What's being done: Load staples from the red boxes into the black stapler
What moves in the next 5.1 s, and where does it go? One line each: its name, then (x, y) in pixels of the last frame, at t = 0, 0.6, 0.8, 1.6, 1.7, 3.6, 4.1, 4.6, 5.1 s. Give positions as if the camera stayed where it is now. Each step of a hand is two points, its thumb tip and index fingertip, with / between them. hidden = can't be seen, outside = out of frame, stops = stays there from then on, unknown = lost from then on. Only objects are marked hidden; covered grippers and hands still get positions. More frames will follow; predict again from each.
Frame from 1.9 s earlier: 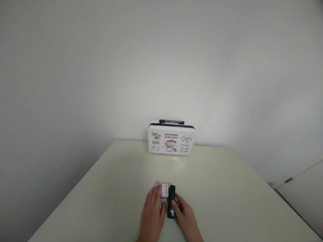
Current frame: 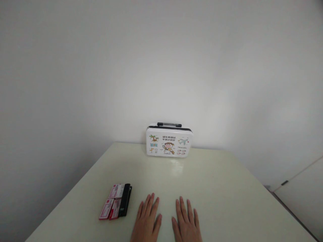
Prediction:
black stapler: (125, 200) (125, 200) (125, 200) (125, 200) (125, 200) (163, 193) (171, 194) stops
red staple box: (115, 209) (115, 209) (115, 209) (115, 209) (115, 209) (115, 209) (115, 206) (142, 211) (171, 217)
left hand: (158, 215)/(160, 199) (158, 216)/(160, 199) (158, 216)/(160, 199) (158, 216)/(160, 199) (158, 216)/(160, 199) (154, 215)/(156, 198) (134, 214)/(132, 200) unknown
right hand: (173, 218)/(176, 202) (173, 218)/(176, 202) (173, 218)/(176, 202) (173, 219)/(176, 202) (173, 219)/(176, 202) (170, 187)/(171, 182) (194, 211)/(190, 207) (168, 215)/(167, 211) (179, 212)/(181, 218)

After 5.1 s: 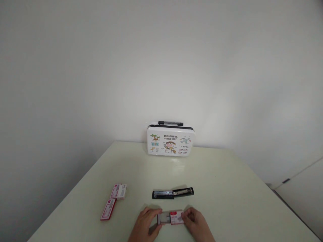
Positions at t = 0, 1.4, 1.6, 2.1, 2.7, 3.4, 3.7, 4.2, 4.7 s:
black stapler: (173, 194) (173, 194) (173, 194) (173, 194) (175, 206) (176, 206) (168, 207) (172, 199) (177, 208)
red staple box: (174, 217) (173, 218) (174, 219) (173, 224) (173, 224) (173, 224) (173, 224) (173, 224) (153, 213)
left hand: (159, 225)/(162, 212) (159, 226)/(162, 209) (162, 218)/(162, 208) (157, 200)/(156, 190) (163, 216)/(162, 207) (162, 216)/(162, 206) (163, 216)/(162, 206) (162, 224)/(171, 214) (150, 225)/(157, 202)
right hand: (181, 212)/(183, 218) (184, 217)/(180, 213) (182, 229)/(177, 219) (175, 221)/(170, 218) (166, 209)/(163, 210) (185, 211)/(184, 212) (176, 206)/(176, 199) (175, 202)/(175, 198) (176, 205)/(175, 199)

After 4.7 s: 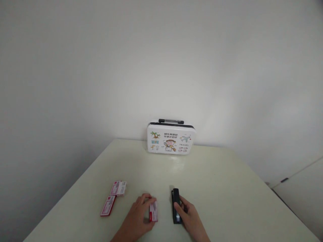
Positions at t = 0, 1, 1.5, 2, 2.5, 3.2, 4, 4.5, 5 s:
black stapler: (176, 205) (168, 207) (168, 205) (168, 206) (167, 206) (169, 210) (168, 210) (168, 210) (167, 208)
red staple box: (153, 210) (160, 219) (160, 219) (160, 219) (160, 219) (160, 219) (160, 219) (161, 225) (159, 224)
pink and white staple box: (108, 206) (138, 212) (161, 211) (160, 215) (160, 215) (160, 215) (160, 215) (161, 221) (159, 221)
pink and white staple box: (115, 188) (115, 188) (115, 188) (115, 193) (151, 211) (160, 215) (160, 215) (160, 214) (158, 213)
small white printed box: (121, 188) (121, 188) (121, 188) (121, 188) (121, 188) (121, 188) (132, 187) (147, 190) (159, 194)
left hand: (149, 222)/(157, 200) (139, 225)/(140, 203) (170, 234)/(168, 200) (114, 198)/(115, 185) (154, 223)/(154, 200) (151, 202)/(148, 190) (126, 186)/(128, 182) (145, 188)/(146, 186) (157, 192)/(159, 190)
right hand: (175, 203)/(174, 196) (168, 205)/(169, 197) (168, 205)/(168, 198) (168, 205)/(168, 199) (168, 205)/(168, 199) (174, 207)/(172, 201) (174, 213)/(173, 207) (164, 231)/(167, 201) (164, 228)/(163, 200)

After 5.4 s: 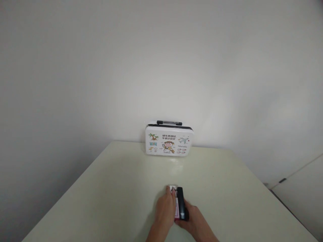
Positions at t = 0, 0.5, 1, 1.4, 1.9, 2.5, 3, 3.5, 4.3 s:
black stapler: (182, 204) (211, 196) stops
red staple box: (183, 217) (206, 207) stops
pink and white staple box: (187, 211) (205, 203) stops
pink and white staple box: (177, 208) (206, 198) stops
small white printed box: (173, 190) (200, 184) stops
left hand: (174, 192)/(171, 188) (197, 183)/(186, 178) (159, 206)/(160, 207) (156, 215)/(159, 199) stops
right hand: (181, 223)/(177, 202) (218, 211)/(219, 191) (168, 220)/(167, 206) stops

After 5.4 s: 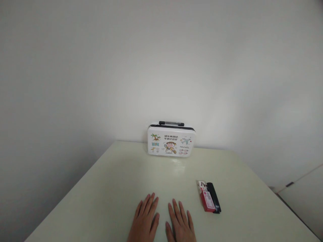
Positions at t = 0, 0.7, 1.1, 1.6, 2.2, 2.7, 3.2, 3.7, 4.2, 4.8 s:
black stapler: (214, 198) (214, 198) (214, 198) (214, 198) (214, 198) (209, 196) (172, 197) (187, 201) (186, 201) (183, 209)
red staple box: (208, 210) (208, 210) (208, 210) (208, 210) (208, 210) (204, 210) (165, 215) (159, 206) stops
pink and white staple box: (207, 206) (207, 206) (207, 206) (207, 206) (207, 206) (203, 206) (165, 211) (151, 196) (145, 189) (145, 189)
pink and white staple box: (208, 200) (208, 200) (208, 200) (208, 200) (208, 200) (204, 200) (165, 204) (149, 192) (139, 202) (136, 207)
small white printed box: (202, 186) (202, 186) (202, 186) (202, 186) (202, 186) (198, 186) (165, 188) (165, 184) stops
left hand: (157, 215)/(160, 199) (157, 215)/(160, 199) (157, 215)/(160, 199) (157, 215)/(160, 198) (156, 215)/(159, 199) (156, 214)/(159, 198) (160, 205)/(154, 189) (152, 194)/(148, 182) (140, 202)/(141, 189) (163, 206)/(162, 196)
right hand: (169, 222)/(169, 205) (169, 222)/(169, 204) (169, 222)/(169, 204) (169, 222)/(169, 204) (185, 204)/(182, 194) (206, 190)/(207, 180) (172, 194)/(176, 184) (187, 202)/(191, 190) (186, 202)/(189, 190) (183, 214)/(185, 201)

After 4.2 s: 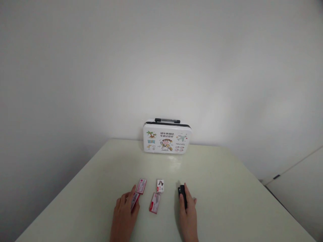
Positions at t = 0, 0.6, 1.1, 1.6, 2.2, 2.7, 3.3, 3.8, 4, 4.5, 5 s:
black stapler: (182, 197) (179, 204) (168, 204) (172, 202) (179, 202) stops
red staple box: (155, 203) (156, 201) (164, 224) (164, 224) (164, 222) (166, 219) (165, 219) (162, 219) (161, 219) (163, 219) (166, 219)
left hand: (135, 200)/(136, 187) (159, 203)/(158, 193) (164, 230)/(166, 207) (164, 233)/(166, 207) (159, 234)/(161, 212) (161, 232)/(161, 218) (161, 231)/(162, 215) (162, 229)/(161, 215) (161, 229)/(162, 214) (157, 228)/(160, 214) (157, 227)/(156, 216)
right hand: (182, 198)/(185, 186) (179, 209)/(180, 197) (166, 209)/(167, 194) (178, 196)/(178, 191) (198, 207)/(194, 210) unknown

